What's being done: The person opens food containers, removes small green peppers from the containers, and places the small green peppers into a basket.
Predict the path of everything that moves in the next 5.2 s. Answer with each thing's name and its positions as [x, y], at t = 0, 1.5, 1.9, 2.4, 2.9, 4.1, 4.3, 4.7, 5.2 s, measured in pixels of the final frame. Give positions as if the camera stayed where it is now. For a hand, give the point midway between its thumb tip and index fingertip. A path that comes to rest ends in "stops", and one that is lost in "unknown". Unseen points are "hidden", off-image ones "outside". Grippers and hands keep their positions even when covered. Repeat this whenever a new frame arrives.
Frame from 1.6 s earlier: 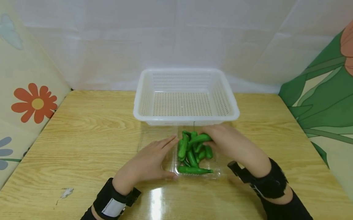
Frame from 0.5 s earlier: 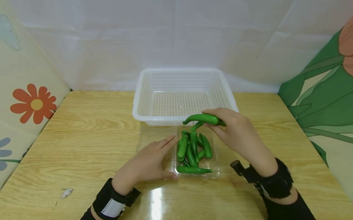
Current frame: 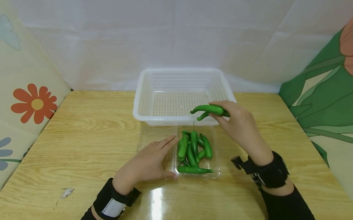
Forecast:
pair of small green peppers: [210, 111] [217, 108] [218, 107] [217, 108] [201, 110] stops
right hand: [218, 110] [226, 107] [227, 105] [227, 105] [225, 107] [206, 131] [204, 133] [206, 141] [205, 148]

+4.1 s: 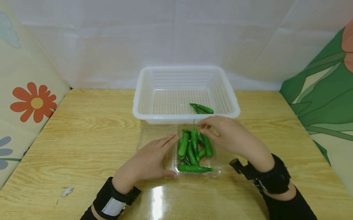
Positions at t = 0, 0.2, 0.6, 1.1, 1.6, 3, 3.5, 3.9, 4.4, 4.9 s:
small green pepper: [208, 145] [208, 145] [208, 145] [205, 142] [204, 142] hidden [201, 132] [203, 133] [202, 132] [203, 135]
right hand: [207, 129] [205, 132] [207, 140] [207, 146] [209, 147] [208, 149] [213, 140] [215, 137] [214, 129] [216, 132]

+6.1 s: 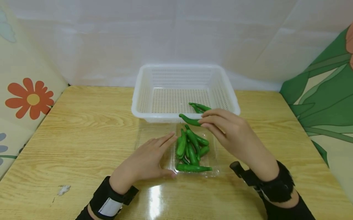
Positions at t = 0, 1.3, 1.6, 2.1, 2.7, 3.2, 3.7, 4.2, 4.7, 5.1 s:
small green pepper: [191, 121] [210, 111] [212, 110] [214, 110] [217, 110] [197, 111] stops
right hand: [209, 124] [217, 112] [217, 111] [220, 110] [222, 109] [221, 109] [218, 111] [208, 123] [203, 131] [200, 137]

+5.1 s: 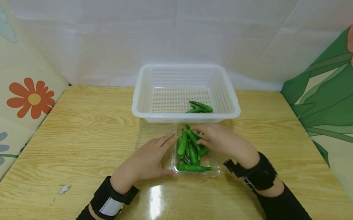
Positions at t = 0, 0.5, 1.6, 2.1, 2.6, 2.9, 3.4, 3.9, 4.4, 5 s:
long-stemmed green pepper: [194, 139] [194, 139] [193, 137] [192, 137] [192, 136] [192, 136] [193, 134] [195, 128] [194, 125] [204, 112]
right hand: [201, 137] [198, 138] [196, 138] [197, 137] [195, 136] [194, 136] [196, 134] [198, 129] [197, 126] [208, 112]

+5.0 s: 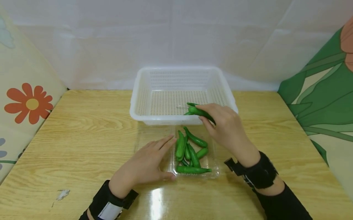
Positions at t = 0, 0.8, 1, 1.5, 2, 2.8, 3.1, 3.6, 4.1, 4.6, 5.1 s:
long-stemmed green pepper: [202, 113] [208, 107] [208, 107] [207, 108] [208, 108] [210, 110] [212, 111] [214, 111] [220, 110] stops
right hand: [206, 113] [214, 107] [215, 107] [214, 107] [216, 107] [219, 108] [221, 107] [223, 104] [221, 105] [214, 109] [200, 135]

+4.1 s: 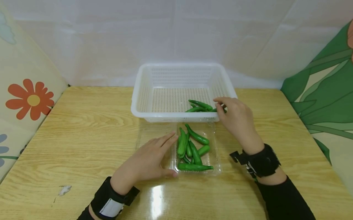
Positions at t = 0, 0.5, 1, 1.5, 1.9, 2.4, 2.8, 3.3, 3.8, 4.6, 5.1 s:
small green pepper: [196, 154] [196, 154] [196, 154] [196, 154] [196, 154] [193, 151] [195, 149] [199, 144] [199, 134] [199, 124] [200, 116]
right hand: [223, 102] [216, 106] [201, 132] [201, 142] [199, 144] [197, 148] [199, 148] [200, 142] [200, 134] [200, 123] [202, 116]

